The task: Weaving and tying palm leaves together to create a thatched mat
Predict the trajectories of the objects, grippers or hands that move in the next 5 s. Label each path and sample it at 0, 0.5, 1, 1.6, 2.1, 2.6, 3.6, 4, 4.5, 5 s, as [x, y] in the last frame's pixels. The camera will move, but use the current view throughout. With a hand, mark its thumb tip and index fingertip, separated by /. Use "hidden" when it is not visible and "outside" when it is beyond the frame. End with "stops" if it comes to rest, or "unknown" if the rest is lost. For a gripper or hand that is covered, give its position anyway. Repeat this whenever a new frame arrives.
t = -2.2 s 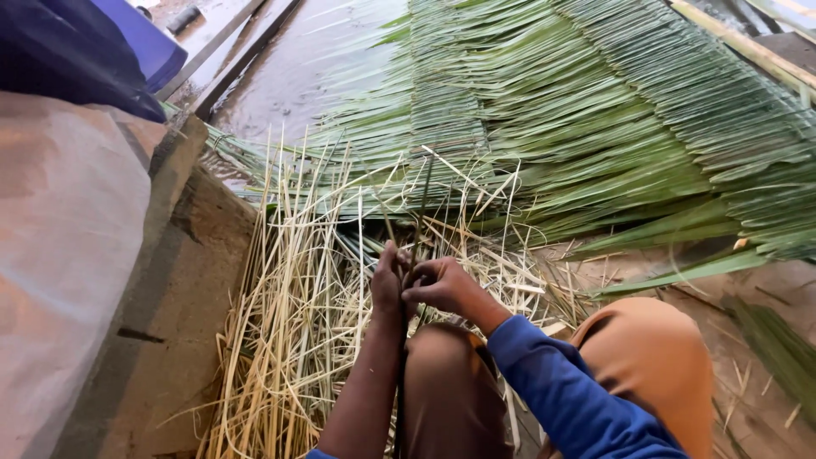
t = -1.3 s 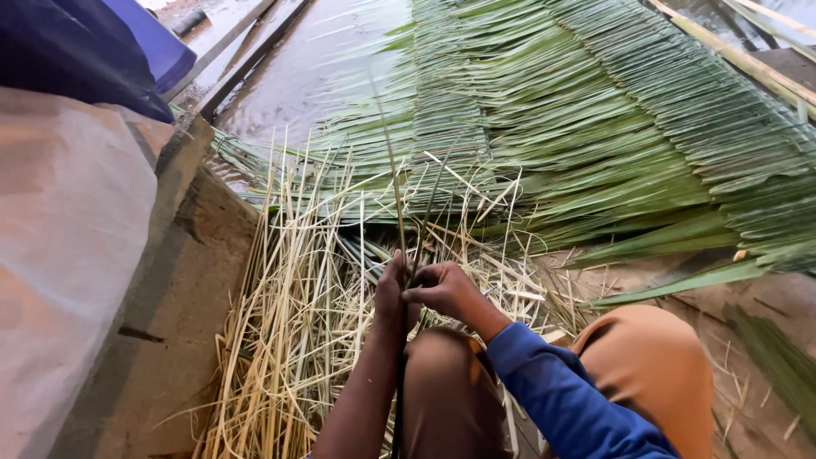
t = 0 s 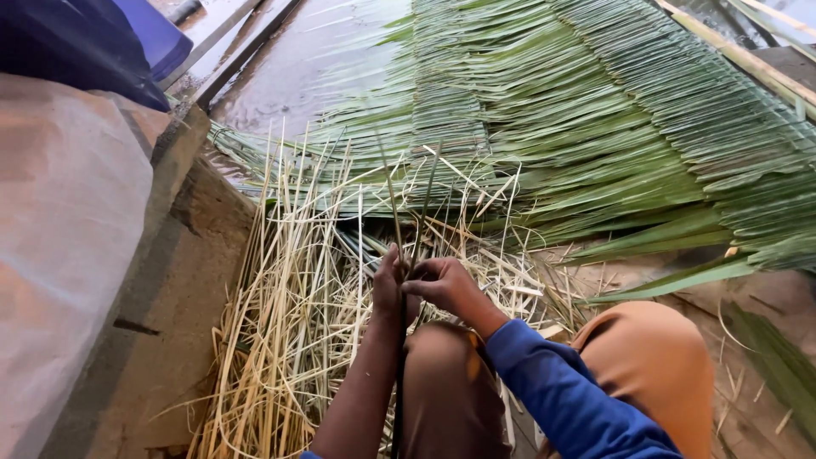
left hand: [390, 245]/[403, 265] [380, 244]/[392, 262] [389, 238]/[404, 261] [383, 244]/[395, 263] [379, 235]/[394, 256] [392, 235]/[406, 252] [398, 233]/[411, 252] [384, 236]/[397, 254] [370, 236]/[384, 251] [399, 240]/[409, 258]
right hand: [402, 292]/[409, 286] [398, 304]/[404, 294] [398, 309]/[405, 301] [405, 297]/[410, 291] [404, 305]/[413, 302] [407, 285]/[416, 281] [409, 286]/[418, 283] [405, 296]/[413, 288] [403, 312]/[410, 304] [410, 284]/[418, 280]

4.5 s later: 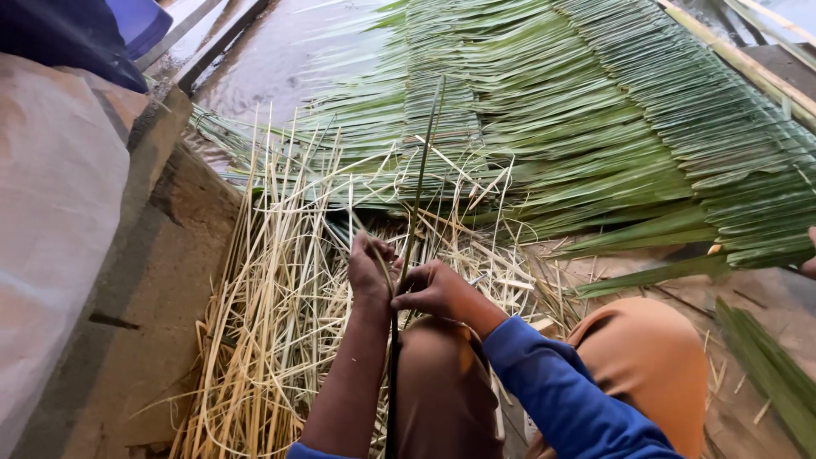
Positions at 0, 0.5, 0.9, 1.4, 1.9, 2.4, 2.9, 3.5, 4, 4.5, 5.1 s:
long thin green palm stalk: [399, 283] [405, 267] [400, 282] [405, 271] [409, 270] [405, 284] [410, 270] [405, 285] [403, 288] [405, 271] [402, 283]
left hand: [359, 230]/[372, 246] [388, 235]/[398, 253] [377, 236]/[392, 252] [381, 231]/[406, 251] [392, 243]/[402, 256] [376, 237]/[389, 252] [401, 243]/[414, 254] [381, 241]/[390, 256] [372, 233]/[384, 252] [384, 248]/[395, 264] [371, 235]/[385, 250]
right hand: [391, 308]/[398, 301] [400, 280]/[408, 276] [395, 301]/[402, 292] [398, 292]/[407, 287] [404, 286]/[412, 279] [398, 307]/[405, 300] [406, 283]/[414, 276] [400, 309]/[405, 299] [398, 310]/[403, 301] [404, 283]/[408, 275] [397, 305]/[400, 295]

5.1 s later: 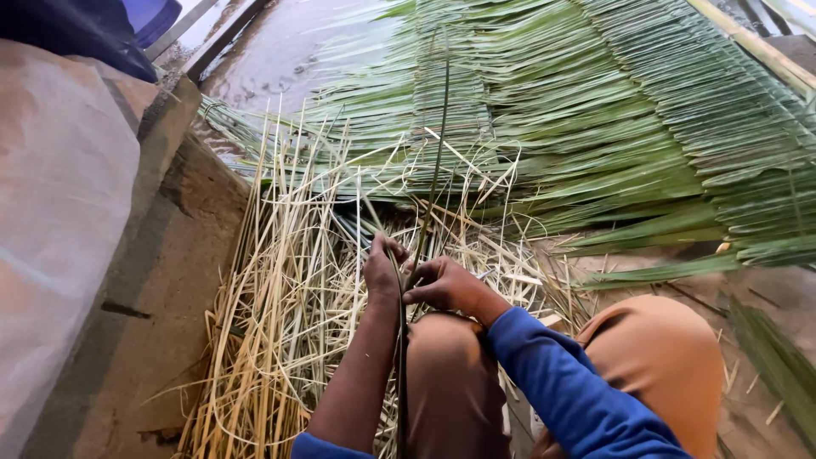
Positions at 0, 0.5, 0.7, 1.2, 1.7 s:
long thin green palm stalk: [408, 280] [405, 264] stops
left hand: [378, 232]/[391, 247] [391, 244]/[403, 254] [382, 244]/[395, 254] [386, 227]/[404, 244] [393, 254]/[408, 258]
right hand: [403, 302]/[406, 292] [405, 275]/[408, 267] [405, 277]/[409, 268] [394, 285]/[400, 276] [405, 280]/[401, 273]

